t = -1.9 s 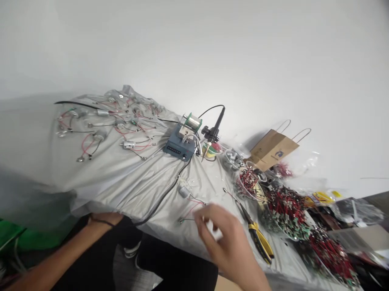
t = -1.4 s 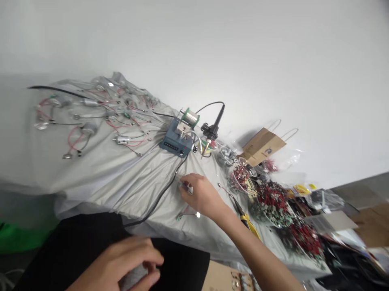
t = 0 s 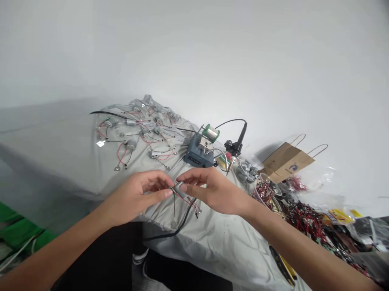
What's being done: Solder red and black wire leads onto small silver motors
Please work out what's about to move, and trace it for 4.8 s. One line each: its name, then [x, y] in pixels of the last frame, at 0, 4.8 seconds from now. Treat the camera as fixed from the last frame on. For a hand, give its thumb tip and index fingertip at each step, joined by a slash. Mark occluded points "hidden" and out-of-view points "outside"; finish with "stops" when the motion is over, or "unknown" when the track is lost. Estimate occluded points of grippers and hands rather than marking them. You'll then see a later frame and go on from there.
left hand: [173, 188]/[172, 188] [207, 151]/[214, 151]
right hand: [179, 186]/[177, 187] [241, 169]/[242, 167]

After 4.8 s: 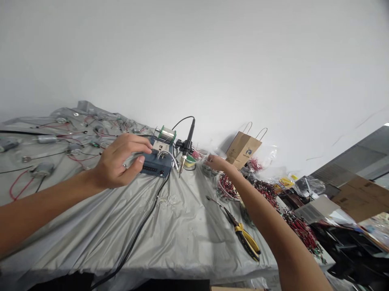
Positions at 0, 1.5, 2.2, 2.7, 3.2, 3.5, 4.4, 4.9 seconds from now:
small bare silver motor: hidden hidden [168, 208] [163, 190] [157, 185] [157, 185] [159, 180] [165, 178]
short red wire lead: hidden hidden [208, 142] [206, 163] [194, 169] [190, 171] stops
right hand: [205, 164]/[206, 161] [195, 141]/[197, 140] [205, 141]/[206, 143] [206, 164]/[205, 168] [194, 171]/[194, 174] [191, 172]/[191, 176] stops

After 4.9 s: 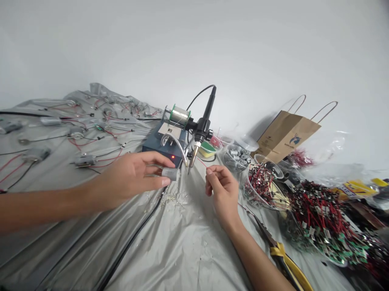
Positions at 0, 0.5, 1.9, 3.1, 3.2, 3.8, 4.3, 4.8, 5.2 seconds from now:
short red wire lead: [204, 165] [207, 166] [202, 167] [206, 166] [205, 166] [201, 170] [198, 176] stops
right hand: [207, 169]/[207, 173] [209, 169]/[210, 172] [206, 171]/[207, 175] [210, 169]/[210, 172] [209, 170]/[209, 173] [208, 176]/[207, 176] [207, 179]/[205, 181] stops

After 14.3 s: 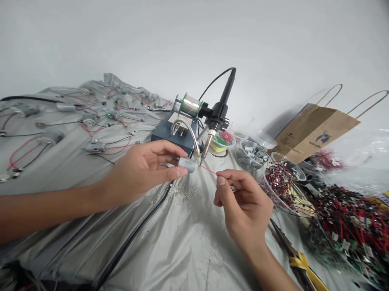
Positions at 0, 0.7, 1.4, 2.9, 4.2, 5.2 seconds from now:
small bare silver motor: [187, 165] [187, 165] [186, 166] [180, 172] [183, 177] [182, 176]
short red wire lead: [210, 171] [210, 171] [209, 170] [200, 179] stops
left hand: [189, 169]/[186, 157] [188, 169]/[186, 156] [187, 170]/[186, 158] [181, 177]/[183, 163] [184, 180]/[184, 170] [183, 178]/[180, 169]
right hand: [219, 177]/[216, 177] [219, 177]/[216, 178] [219, 177]/[217, 178] [210, 188]/[208, 185] [213, 187]/[211, 190] [214, 185]/[212, 191]

